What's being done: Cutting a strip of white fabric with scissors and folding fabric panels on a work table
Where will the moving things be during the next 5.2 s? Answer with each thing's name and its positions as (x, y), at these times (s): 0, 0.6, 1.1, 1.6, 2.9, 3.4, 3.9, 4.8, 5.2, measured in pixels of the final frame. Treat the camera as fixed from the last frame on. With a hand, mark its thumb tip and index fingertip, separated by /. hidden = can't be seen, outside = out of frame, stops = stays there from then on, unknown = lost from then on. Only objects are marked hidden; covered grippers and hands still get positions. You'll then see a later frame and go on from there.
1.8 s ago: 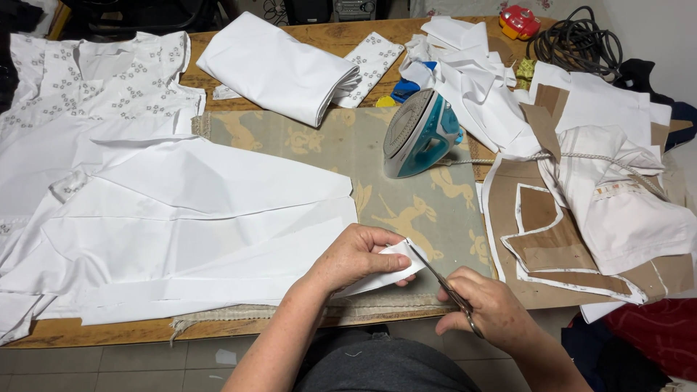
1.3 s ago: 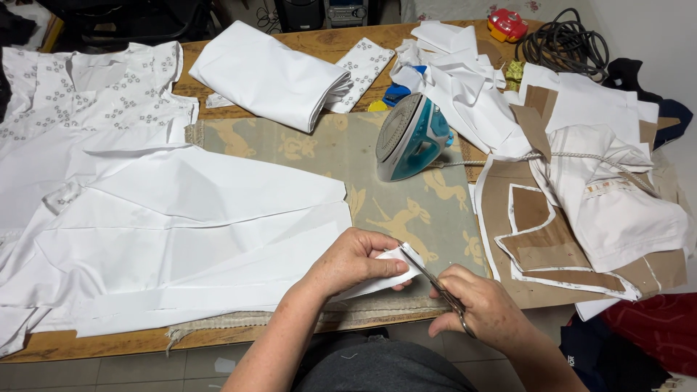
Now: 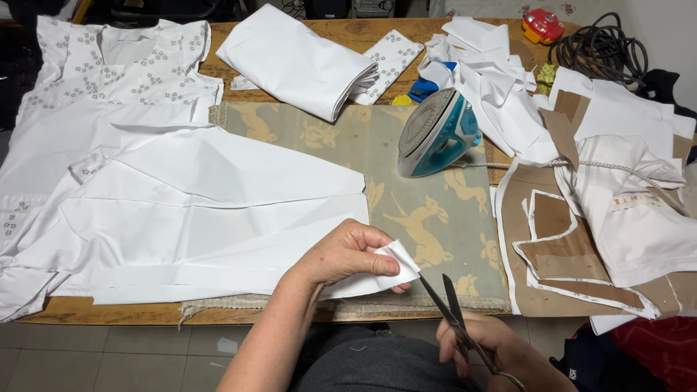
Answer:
metal scissors: (461, 331) (450, 320) (456, 295) (435, 249) (396, 253) (396, 253) (396, 253) (396, 253) (427, 248)
long white fabric strip: (383, 272) (395, 284) (401, 277) (394, 272) (285, 247) (263, 238) (311, 258) (307, 266) (318, 270)
left hand: (400, 270)/(408, 272) (416, 285)/(417, 288) (409, 277)/(407, 279) (401, 273)/(399, 272) (229, 164)/(232, 164) (255, 182)/(275, 187) (331, 253)/(344, 274) (335, 305)/(342, 310) (330, 280)/(350, 288)
right hand: (487, 382)/(450, 366) (494, 378)/(435, 351) (429, 334)/(437, 297) (438, 249)/(433, 230) unknown

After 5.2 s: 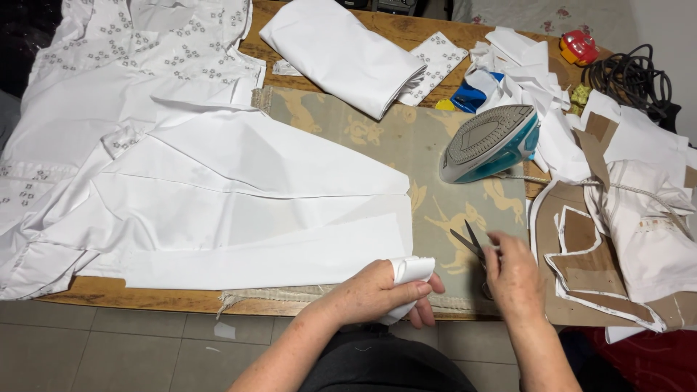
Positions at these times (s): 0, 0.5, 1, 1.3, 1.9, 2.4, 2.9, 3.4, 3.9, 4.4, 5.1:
metal scissors: (480, 256) (485, 270) (478, 296) (455, 328) (443, 325) (426, 315) (451, 317) (446, 317) (462, 302) (480, 299) (476, 292)
long white fabric strip: (409, 275) (408, 274) (372, 269) (361, 275) (359, 275) (379, 294) (374, 279) (396, 277) (419, 270) (444, 256) (440, 257)
left hand: (428, 287)/(441, 294) (427, 269)/(422, 280) (393, 262)/(392, 267) (383, 271)/(381, 279) (379, 275)/(379, 277) (397, 297)/(398, 302) (380, 296)/(396, 278) (408, 291)/(428, 264) (439, 277)/(439, 268) (465, 267)/(468, 261) (464, 266)/(462, 260)
right hand: (487, 248)/(490, 234) (490, 289)/(489, 261) (481, 355)/(450, 296) (443, 379)/(438, 340) (460, 370)/(430, 361) (469, 354)/(404, 333) (482, 375)/(462, 351) (473, 368)/(442, 340) (480, 347)/(460, 329) (469, 351)/(493, 327) (461, 336)/(479, 312)

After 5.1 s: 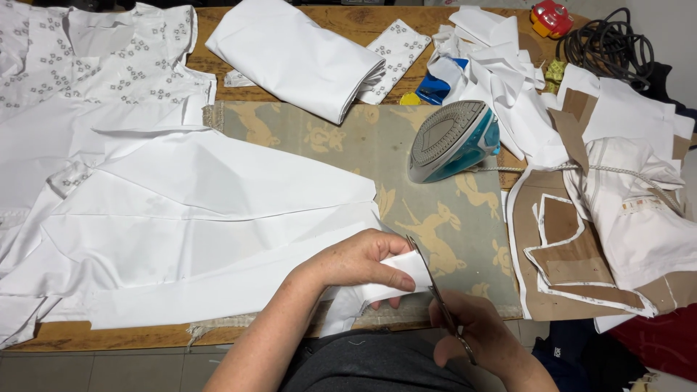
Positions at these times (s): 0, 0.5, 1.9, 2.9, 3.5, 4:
metal scissors: (442, 305) (462, 299) (439, 297) (466, 236) (454, 275) hidden
long white fabric strip: (390, 280) (393, 281) (382, 282) (421, 363) (251, 341) (237, 291)
left hand: (414, 289)/(414, 281) (419, 290)/(417, 287) (418, 282)/(419, 283) (436, 371)/(439, 372) (45, 349)/(45, 343) (109, 311)/(96, 318)
right hand: (425, 356)/(445, 328) (433, 337)/(456, 319) (421, 347)/(455, 311) (444, 257)/(456, 239) (397, 330)/(396, 325) (341, 270)/(352, 249)

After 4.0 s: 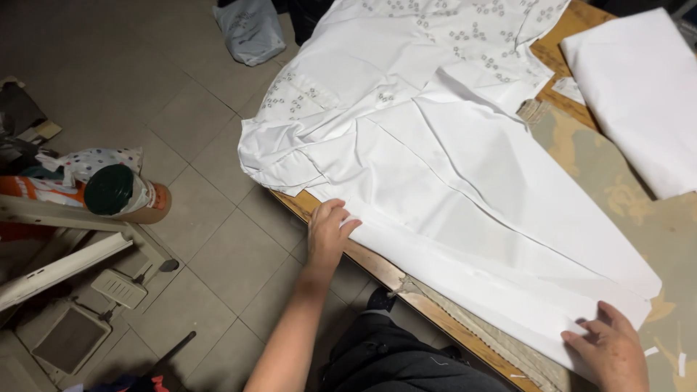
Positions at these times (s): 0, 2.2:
large tapered white fabric panel: (479, 218) outside
right hand: (560, 336)/(577, 323) outside

